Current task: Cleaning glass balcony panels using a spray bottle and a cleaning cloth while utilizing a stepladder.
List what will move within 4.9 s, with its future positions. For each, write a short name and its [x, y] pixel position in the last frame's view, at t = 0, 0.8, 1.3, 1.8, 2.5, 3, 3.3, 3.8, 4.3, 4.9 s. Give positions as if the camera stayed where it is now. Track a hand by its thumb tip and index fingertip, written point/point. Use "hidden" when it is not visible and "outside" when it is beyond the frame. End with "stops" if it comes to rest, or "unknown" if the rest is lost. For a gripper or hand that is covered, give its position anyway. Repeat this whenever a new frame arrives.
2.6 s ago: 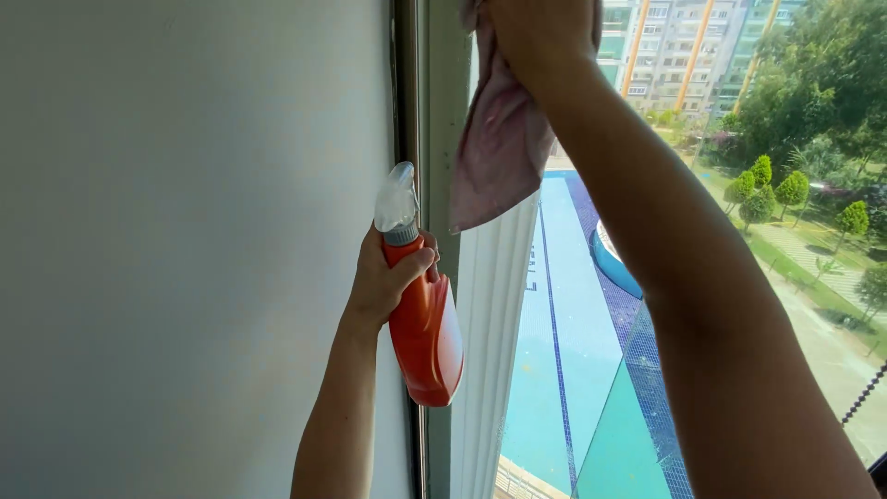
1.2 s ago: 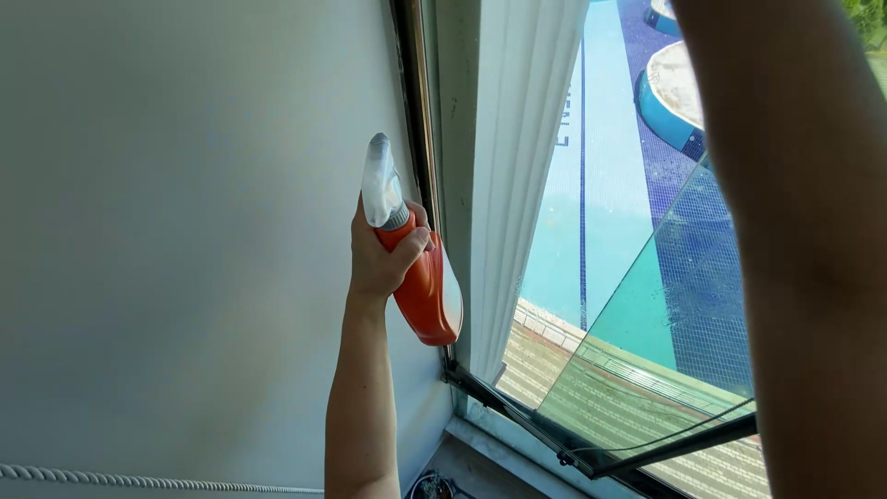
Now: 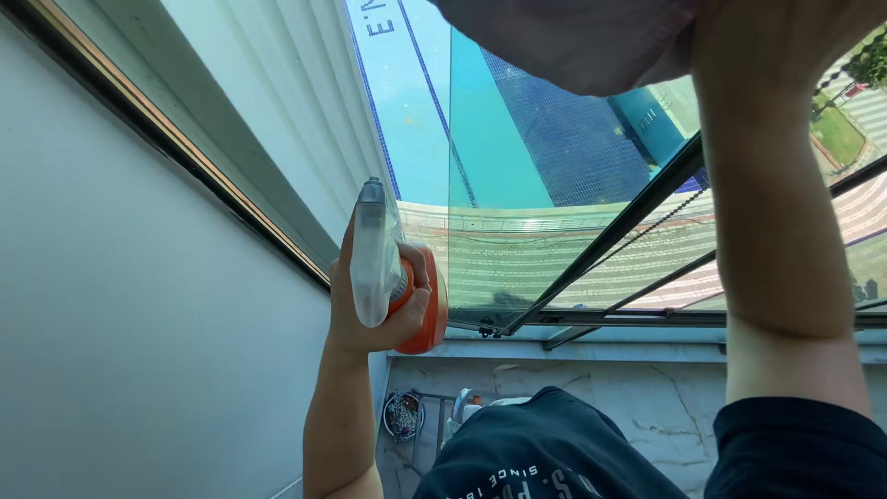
orange spray bottle: [402, 284] [403, 307] [391, 318] [383, 336] [355, 336] [350, 350] [343, 355] [364, 358] [394, 355] [426, 344]
pale pink cleaning cloth: [575, 39] [511, 231] [476, 223] [412, 220] [432, 197] [401, 228] [363, 19] [398, 195] [477, 239] [617, 188]
left hand: [418, 292]/[380, 196] [422, 309]/[375, 242] [413, 313]/[365, 255] [399, 315]/[365, 281] [372, 323]/[334, 290] [367, 340]/[322, 310] [360, 346]/[312, 321] [378, 351]/[342, 325] [408, 350]/[376, 320] [439, 341]/[406, 311]
right hand: [720, 5]/outside [521, 233]/[512, 213] [479, 232]/[464, 204] [428, 219]/[407, 199] [431, 187]/[418, 172] [411, 231]/[383, 230] [311, 58]/[316, 47] [417, 199]/[402, 181] [478, 240]/[462, 225] [605, 191]/[652, 179]

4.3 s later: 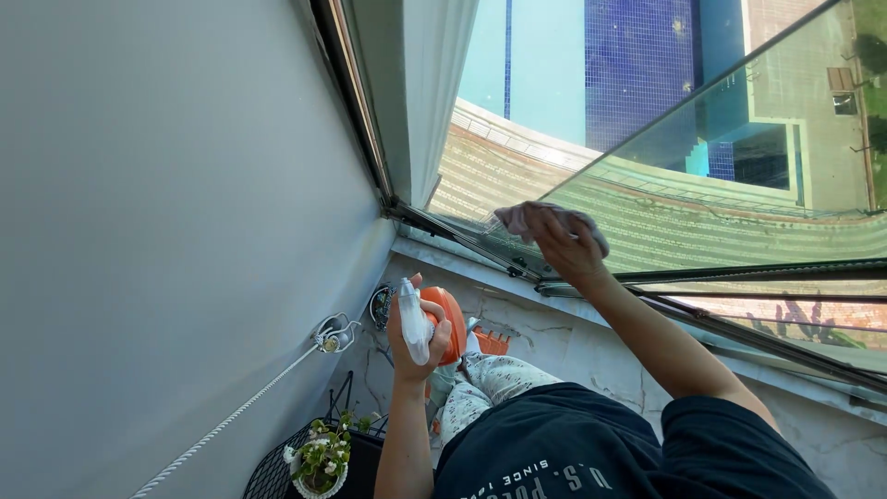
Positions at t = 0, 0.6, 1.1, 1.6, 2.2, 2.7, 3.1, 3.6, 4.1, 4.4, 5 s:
orange spray bottle: [430, 323] [460, 317] [479, 307] [483, 323] [487, 341] [490, 345] [488, 352] [483, 347] [480, 345] stops
pale pink cleaning cloth: [543, 223] [725, 229] [689, 263] [663, 255] [626, 241] [636, 248] [515, 260] [460, 221] [464, 163] [522, 242] [487, 223]
left hand: [445, 323]/[420, 281] [474, 319]/[449, 277] [492, 314]/[477, 273] [494, 327]/[475, 290] [498, 343]/[475, 311] [500, 349]/[481, 314] [502, 349]/[485, 319] [497, 347]/[476, 323] [495, 346]/[470, 326] [492, 346]/[465, 325] [489, 348]/[461, 330]
right hand: [542, 224]/[534, 204] [707, 225]/[776, 237] [671, 256]/[737, 278] [622, 255]/[648, 250] [623, 254]/[633, 241] [610, 247]/[641, 246] [515, 260]/[504, 251] [484, 230]/[475, 216] [472, 181]/[471, 167] [516, 247]/[503, 240] [477, 226]/[471, 219]

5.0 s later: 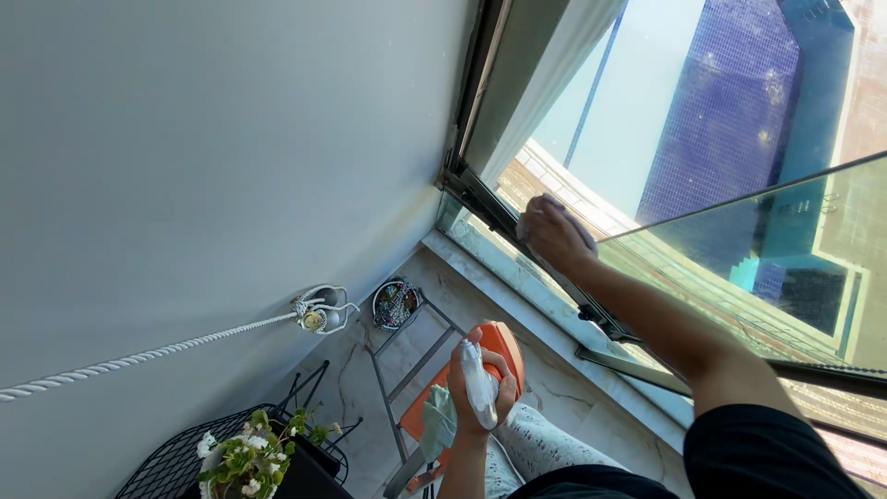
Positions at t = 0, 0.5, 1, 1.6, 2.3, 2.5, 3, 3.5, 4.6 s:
orange spray bottle: [488, 370] [490, 355] [494, 345] [484, 374] [501, 390] [503, 392] [508, 389] [504, 395] [497, 385]
pale pink cleaning cloth: [557, 223] [503, 122] [524, 223] [635, 235] [805, 416] [623, 344] [558, 288] [554, 275] [795, 350]
left hand: [510, 378]/[480, 333] [509, 369]/[485, 324] [511, 357]/[487, 316] [497, 389]/[476, 342] [509, 407]/[501, 358] [514, 408]/[506, 361] [518, 404]/[504, 358] [516, 409]/[502, 363] [509, 402]/[497, 354]
right hand: [544, 221]/[539, 209] [494, 140]/[494, 111] [538, 241]/[532, 223] [608, 243]/[624, 234] [723, 371]/[806, 429] [633, 351]/[645, 347] [552, 299]/[542, 276] [558, 290]/[549, 264] [700, 319]/[747, 338]

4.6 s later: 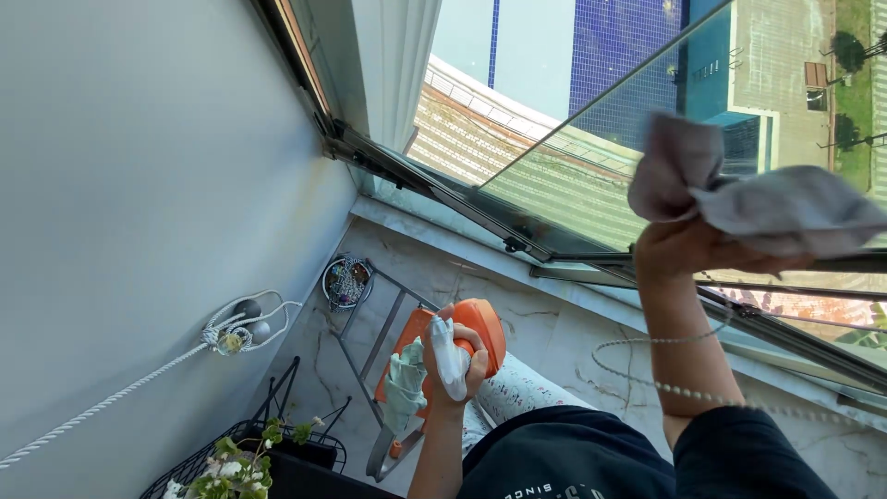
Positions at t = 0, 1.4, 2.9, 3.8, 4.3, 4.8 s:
orange spray bottle: [464, 344] [422, 348] [429, 346] [462, 366] [457, 377] [450, 387]
pale pink cleaning cloth: [741, 194] hidden [531, 276] [808, 264] [590, 267] [521, 280]
left hand: [483, 355]/[454, 313] [442, 355]/[400, 322] [445, 360]/[413, 317] [478, 377]/[454, 321] [473, 387]/[454, 321] [462, 393]/[439, 324]

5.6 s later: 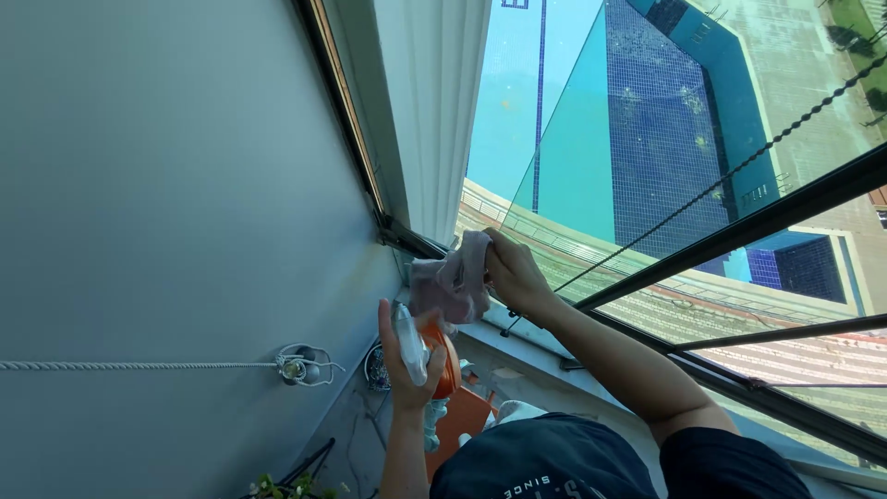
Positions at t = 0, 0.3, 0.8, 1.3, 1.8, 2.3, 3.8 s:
orange spray bottle: [425, 353] [460, 363] [447, 330] [468, 324] [471, 324] [466, 316] [438, 315]
pale pink cleaning cloth: [452, 284] [483, 287] [495, 319] [597, 225] [639, 153] [607, 164] [653, 88]
left hand: [441, 346]/[391, 300] [475, 322]/[413, 283] [464, 320]/[426, 276] [476, 315]/[432, 268] [483, 311]/[437, 262] [482, 302]/[432, 246] [448, 304]/[392, 267]
right hand: [477, 251]/[472, 251] [492, 233]/[479, 228] [493, 295]/[490, 254] [589, 217]/[620, 199] [631, 100]/[637, 55] [592, 101]/[567, 66] [589, 113]/[609, 63]

